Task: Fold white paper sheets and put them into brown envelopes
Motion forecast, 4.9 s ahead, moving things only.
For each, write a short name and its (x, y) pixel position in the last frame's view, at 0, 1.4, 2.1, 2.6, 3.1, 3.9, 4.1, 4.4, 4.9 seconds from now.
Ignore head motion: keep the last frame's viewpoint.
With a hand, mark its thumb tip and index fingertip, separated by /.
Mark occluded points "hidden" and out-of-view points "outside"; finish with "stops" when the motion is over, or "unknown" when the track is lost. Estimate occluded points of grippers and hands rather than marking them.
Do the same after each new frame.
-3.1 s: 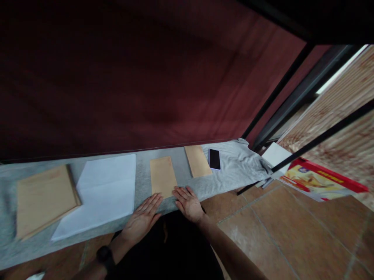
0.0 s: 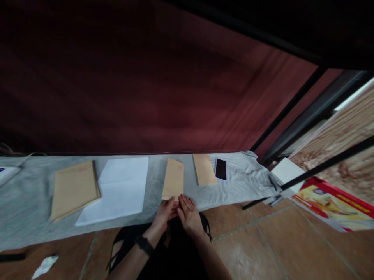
brown envelope: (174, 180) (173, 181) (173, 179) (183, 177) (178, 182) (177, 181) (177, 182) (177, 184) (176, 185)
left hand: (177, 198)/(178, 204) (162, 208)/(163, 199) (170, 196)/(168, 190) (175, 195)/(175, 195) (173, 199)/(169, 197) (184, 190)/(185, 181) (185, 186)/(187, 177) (186, 179)/(187, 171) (186, 179)/(187, 170)
right hand: (179, 211)/(178, 198) (178, 212)/(180, 200) (175, 207)/(178, 194) (184, 190)/(179, 196) (186, 200)/(180, 205) (178, 213)/(177, 202) (180, 213)/(178, 201) (183, 213)/(178, 200) (184, 214)/(178, 201)

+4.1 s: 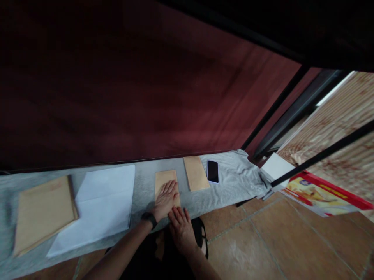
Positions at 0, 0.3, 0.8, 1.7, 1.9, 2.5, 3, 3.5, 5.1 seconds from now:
brown envelope: (167, 191) (167, 194) (167, 195) (167, 191) (167, 192) (166, 194) (166, 194) (166, 194) (193, 172)
left hand: (176, 194)/(178, 184) (177, 187)/(178, 178) (176, 186)/(178, 177) (168, 228)/(172, 209) (162, 236)/(168, 216) (161, 237)/(167, 217) (161, 236)/(167, 218) (159, 232)/(167, 217) (160, 218)/(164, 206)
right hand: (170, 226)/(168, 213) (174, 225)/(168, 212) (176, 226)/(168, 212) (172, 227)/(169, 213) (175, 226)/(172, 212) (169, 230)/(166, 216) (179, 227)/(175, 213) (179, 223)/(177, 211) (202, 189)/(204, 188)

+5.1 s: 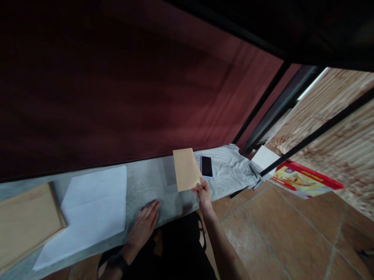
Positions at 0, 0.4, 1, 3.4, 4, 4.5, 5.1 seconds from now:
white paper sheet: (92, 212) (92, 212) (92, 212) (92, 212) (92, 211) (105, 210) (149, 201)
right hand: (197, 184)/(199, 183) (201, 181)/(204, 184) (200, 181)/(204, 182) (194, 167)/(195, 168) (180, 206)/(180, 195) (180, 206)/(180, 195) (172, 200)/(171, 198)

